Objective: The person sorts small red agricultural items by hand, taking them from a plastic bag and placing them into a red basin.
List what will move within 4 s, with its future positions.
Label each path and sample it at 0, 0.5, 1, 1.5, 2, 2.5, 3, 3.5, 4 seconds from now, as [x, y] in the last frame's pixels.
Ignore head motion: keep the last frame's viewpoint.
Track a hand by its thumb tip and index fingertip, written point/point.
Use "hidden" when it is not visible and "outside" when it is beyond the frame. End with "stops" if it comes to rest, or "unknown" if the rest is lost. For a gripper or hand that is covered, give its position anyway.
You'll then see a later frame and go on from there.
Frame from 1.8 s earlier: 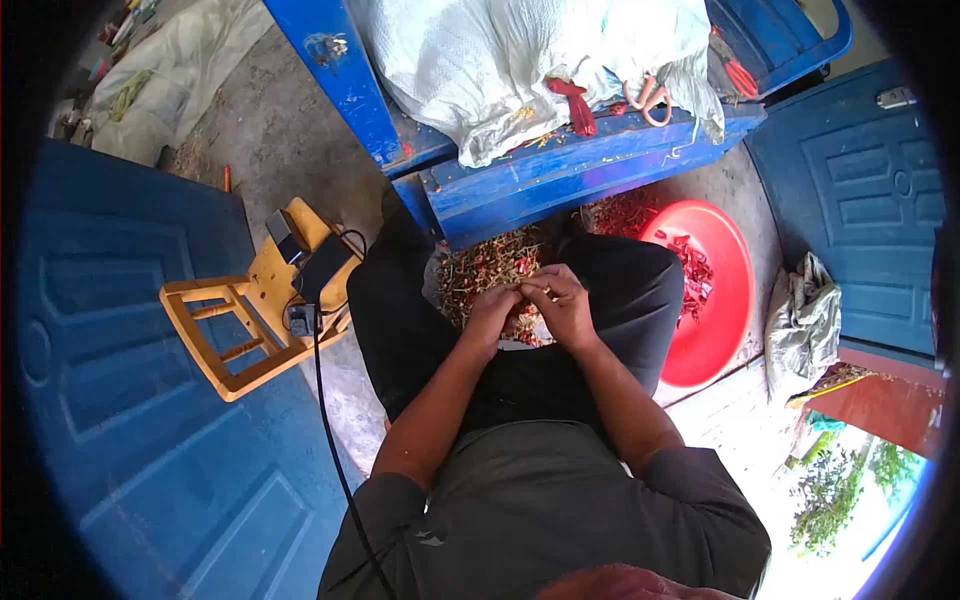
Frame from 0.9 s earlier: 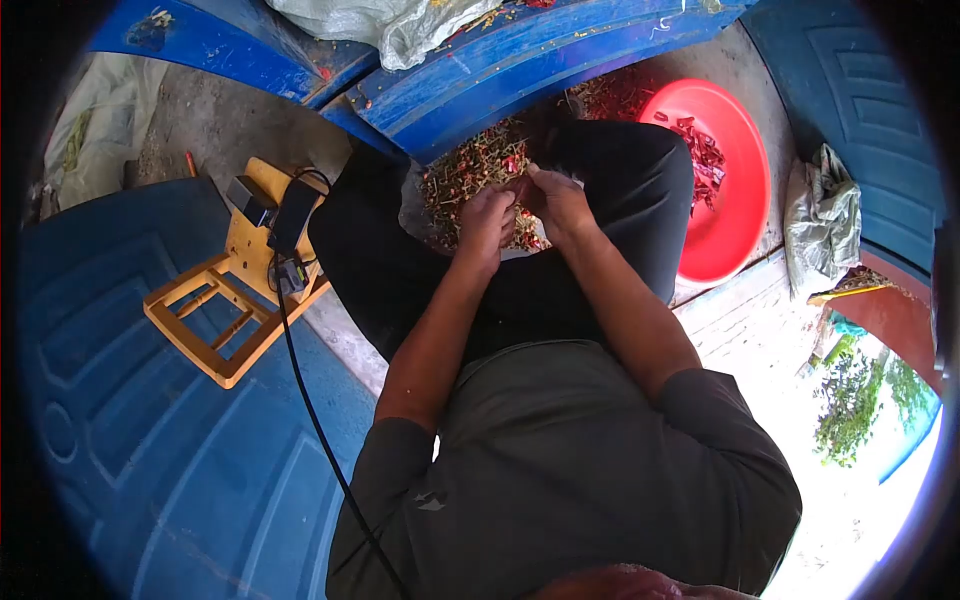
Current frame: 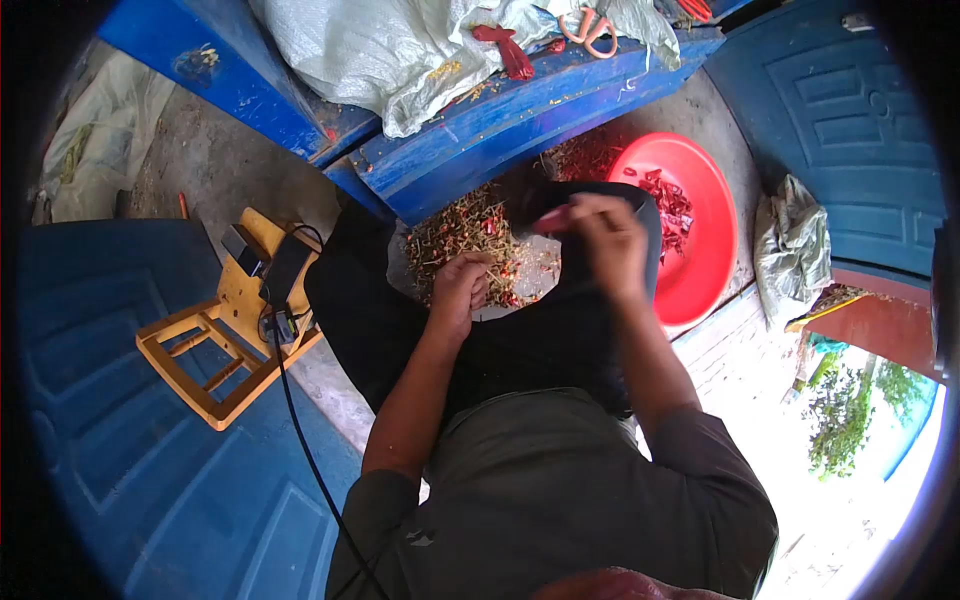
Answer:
long dried red chili pepper: [513, 58] [513, 58] [543, 57] [541, 155] [539, 175] [505, 243] [492, 280] [494, 274] [488, 281]
right hand: [583, 214]/[583, 206] [560, 82]/[574, 74] [545, 70]/[544, 70] [560, 170]/[569, 141] [555, 178]/[571, 159] [517, 234]/[522, 225] [500, 273]/[506, 268] [501, 272]/[512, 260] [492, 273]/[491, 260]

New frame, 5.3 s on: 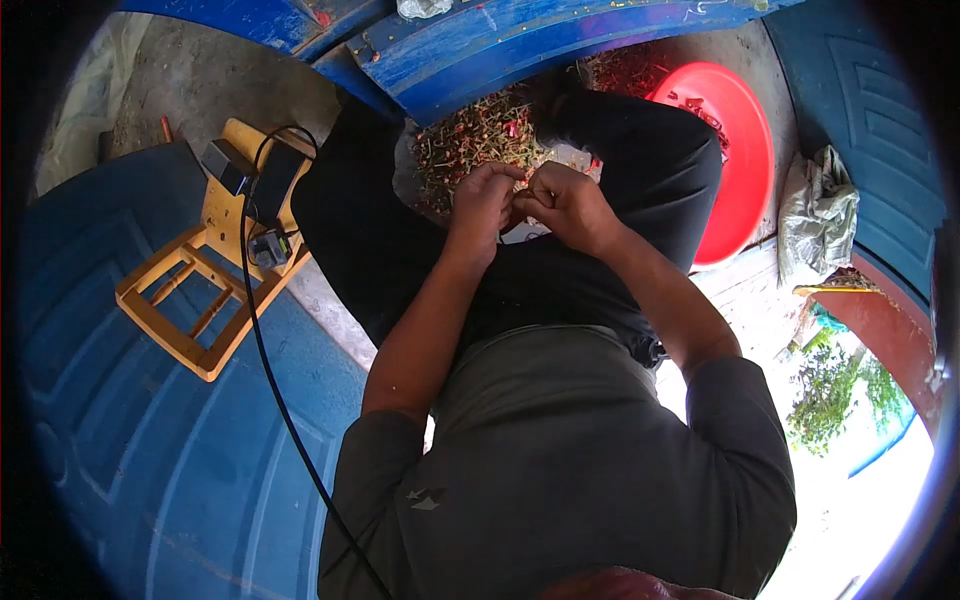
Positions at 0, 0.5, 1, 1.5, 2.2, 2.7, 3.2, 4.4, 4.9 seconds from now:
small dried red chili pepper: outside outside outside outside outside [592, 53] hidden hidden hidden
left hand: [509, 179]/[517, 176] [512, 177]/[518, 172] [521, 186]/[529, 180] [486, 189]/[493, 184] [504, 192]/[511, 186] [506, 191]/[512, 185] [506, 186]/[514, 181] [493, 186]/[498, 182] [501, 192]/[505, 187]
right hand: [528, 206]/[546, 200] [535, 195]/[529, 167] [772, 104]/[784, 88] outside outside [595, 38]/[575, 53] [741, 92]/[731, 82] outside outside

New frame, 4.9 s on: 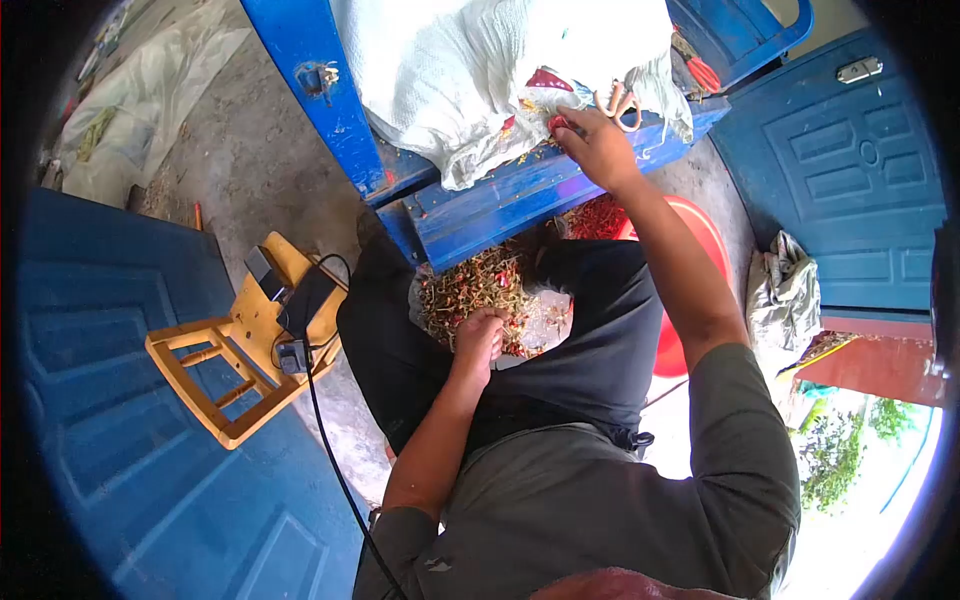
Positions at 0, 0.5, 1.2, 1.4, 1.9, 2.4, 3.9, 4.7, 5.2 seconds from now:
dried red chili pepper: [559, 124] [559, 144] [560, 147] [558, 150] [563, 151] [584, 193] hidden [507, 312] [512, 301]
left hand: [502, 322]/[505, 318] [499, 320]/[504, 317] [503, 319]/[508, 318] [504, 319]/[508, 314] [502, 316]/[507, 314] [502, 318]/[507, 315] [489, 304]/[504, 306] [502, 306]/[511, 304] [504, 305]/[511, 297]
right hand: [561, 134]/[564, 114] [551, 129]/[561, 131] [555, 133]/[552, 128] [557, 132]/[554, 128] [564, 130]/[554, 131] [592, 160]/[573, 158] [502, 323]/[502, 311] [515, 298]/[513, 299] [523, 286]/[518, 294]

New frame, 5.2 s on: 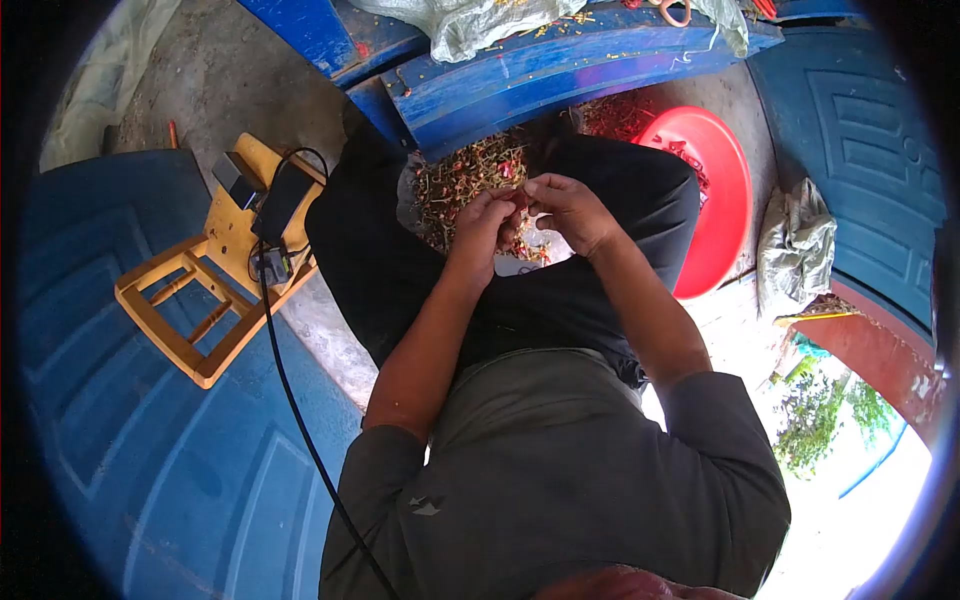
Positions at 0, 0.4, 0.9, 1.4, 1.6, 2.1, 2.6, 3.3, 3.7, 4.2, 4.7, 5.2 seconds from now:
dried red chili pepper: [518, 201] [520, 191] [523, 187] [497, 198] [508, 198] [576, 175] hidden hidden hidden hidden hidden hidden
dried red chili pepper: outside outside outside outside outside outside outside [646, 18] [551, 221] hidden hidden hidden
left hand: [507, 205]/[516, 196] [511, 196]/[521, 190] [514, 193]/[520, 187] [496, 200]/[505, 195] [502, 203]/[510, 199] [514, 213]/[521, 203] [508, 215]/[514, 209] [504, 222]/[510, 216] [506, 228]/[510, 223] [491, 213]/[506, 217] [496, 213]/[513, 219] [510, 227]/[513, 235]
right hand: [532, 184]/[526, 193] [535, 171]/[530, 181] [540, 168]/[533, 172] [572, 148]/[578, 145] [578, 169]/[568, 150] [604, 167]/[602, 160] [632, 1]/outside [640, 20]/outside [558, 206]/[550, 197] [522, 278]/[511, 260] [512, 234]/[510, 216] [518, 216]/[515, 218]

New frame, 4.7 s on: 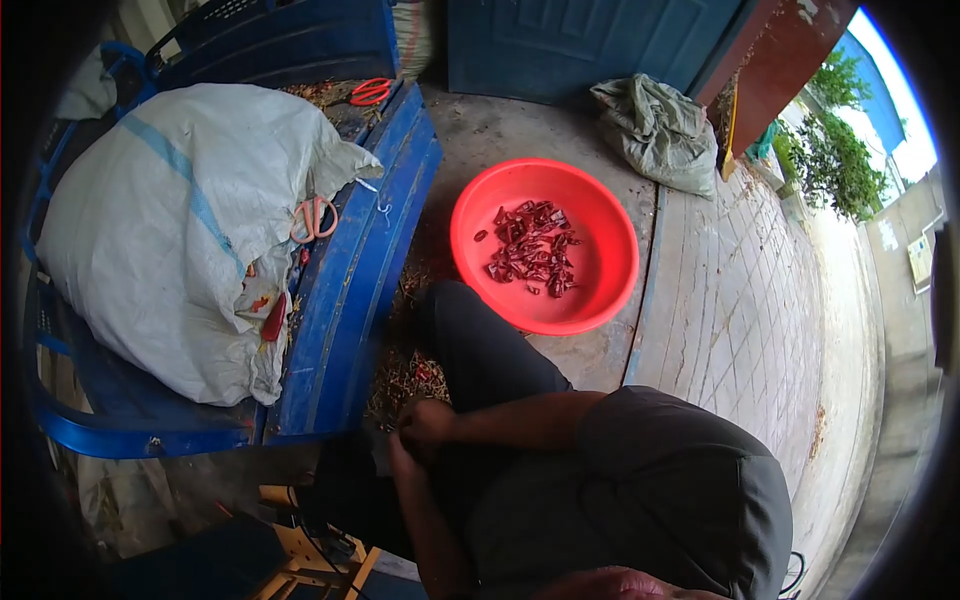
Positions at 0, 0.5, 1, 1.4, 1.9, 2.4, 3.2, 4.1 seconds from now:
dried red chili pepper: hidden hidden [396, 413] [389, 406] [376, 420] [383, 422] hidden hidden
broad dried red chili pepper: [274, 318] [274, 318] [274, 318] [274, 318] [274, 318] [274, 318] [274, 321] [397, 407]
left hand: [390, 429]/[404, 421] [399, 431]/[406, 432] [394, 422]/[400, 422] [389, 417]/[393, 419] [383, 428]/[384, 426] stops
right hand: [405, 432]/[400, 422] [393, 422]/[401, 421] [389, 398]/[392, 403] [382, 387]/[384, 395] [389, 377]/[397, 375] [382, 431]/[376, 418] [276, 336]/[259, 316] [379, 409]/[368, 402]

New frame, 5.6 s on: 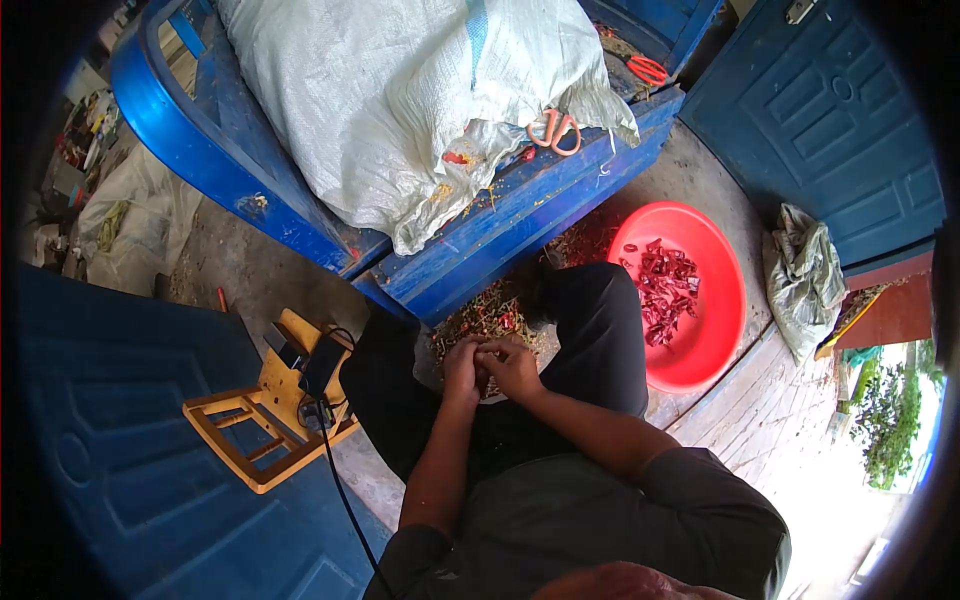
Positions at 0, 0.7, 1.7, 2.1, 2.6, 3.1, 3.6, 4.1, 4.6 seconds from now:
pink-handled scissors: [552, 132] [552, 132] [552, 132] [552, 132] [551, 127] [562, 150] [581, 215] [554, 341] [548, 348]
broad dried red chili pepper: [483, 364] [477, 362] [490, 355] [501, 340] [487, 346] stops
left hand: [471, 343]/[480, 338] [468, 350]/[479, 351] [491, 350]/[496, 355] [496, 345]/[501, 342] [480, 348]/[486, 344] [474, 349]/[479, 346] stops
right hand: [481, 360]/[483, 350] [479, 350]/[481, 343] [492, 339]/[496, 343] [509, 322]/[516, 325] [551, 129]/[576, 132] [553, 152]/[573, 163] [566, 252]/[564, 232] [549, 376]/[551, 350] [540, 381]/[541, 359]

